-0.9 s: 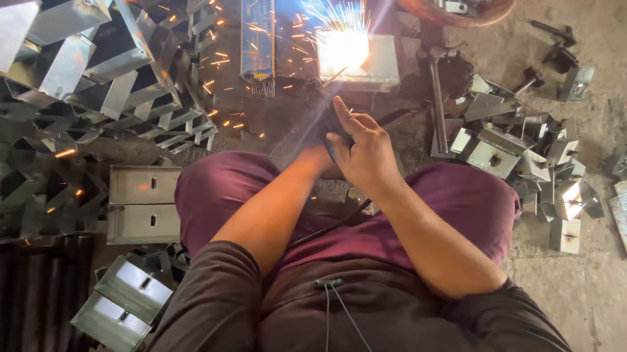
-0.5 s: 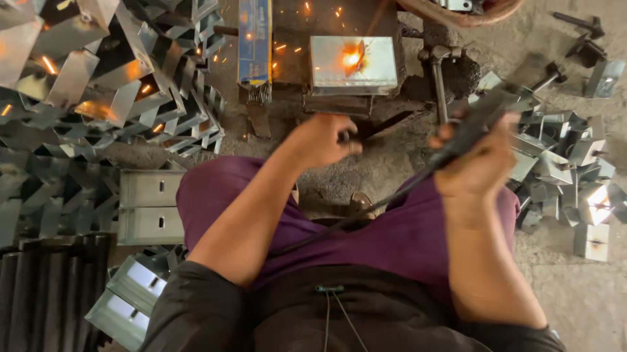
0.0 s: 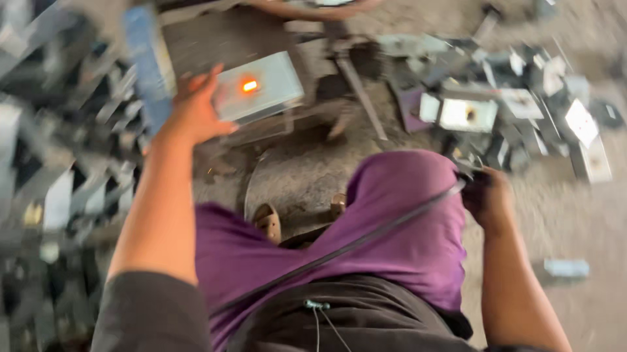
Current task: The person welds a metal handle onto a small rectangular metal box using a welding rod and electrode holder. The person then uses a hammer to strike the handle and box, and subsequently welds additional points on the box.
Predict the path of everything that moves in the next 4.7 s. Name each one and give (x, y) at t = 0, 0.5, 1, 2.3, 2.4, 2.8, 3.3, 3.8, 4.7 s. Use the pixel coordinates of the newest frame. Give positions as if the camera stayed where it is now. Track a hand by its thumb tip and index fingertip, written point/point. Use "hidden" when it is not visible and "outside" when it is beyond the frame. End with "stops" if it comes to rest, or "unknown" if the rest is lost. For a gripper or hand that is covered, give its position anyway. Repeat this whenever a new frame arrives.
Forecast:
rectangular metal box with weld spot: (256, 88) (327, 135) (477, 108) stops
black electrode holder with rod and cable: (470, 174) (473, 210) (504, 182) stops
slotted rectangular metal box: hidden hidden hidden outside outside outside (206, 174) (270, 94) (291, 138)
left hand: (236, 132)/(217, 66) (352, 155)/(380, 117) (449, 157)/(474, 124) (154, 336)/(149, 348) (159, 337)/(155, 343) outside (199, 171)/(197, 174) (305, 101)/(290, 107) outside
right hand: (490, 163)/(475, 172) (454, 212)/(448, 222) (456, 221)/(453, 233) (202, 191)/(210, 188) (204, 190)/(210, 188) (225, 175)/(232, 173) (296, 115)/(298, 117) (307, 130)/(312, 128) (329, 102)/(336, 89)

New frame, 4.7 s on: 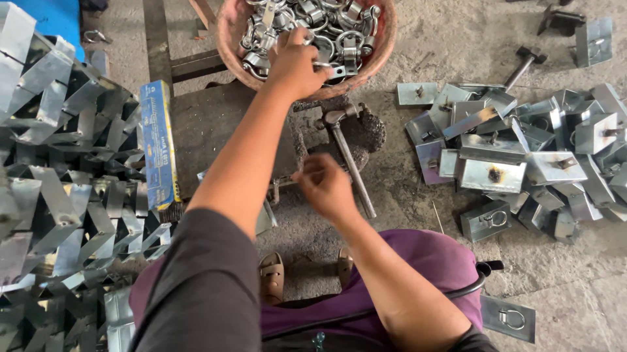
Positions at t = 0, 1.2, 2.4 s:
slotted rectangular metal box: (257, 212) (246, 190) (257, 185)
metal ring handle: (321, 68) (232, 168) (244, 170)
metal-handled hammer: (347, 154) (313, 138) (291, 184)
left hand: (329, 73)/(311, 60) (227, 150)/(222, 148) (238, 160)/(233, 148)
right hand: (298, 175)/(307, 162) (321, 170)/(329, 160) (287, 244)/(300, 233)

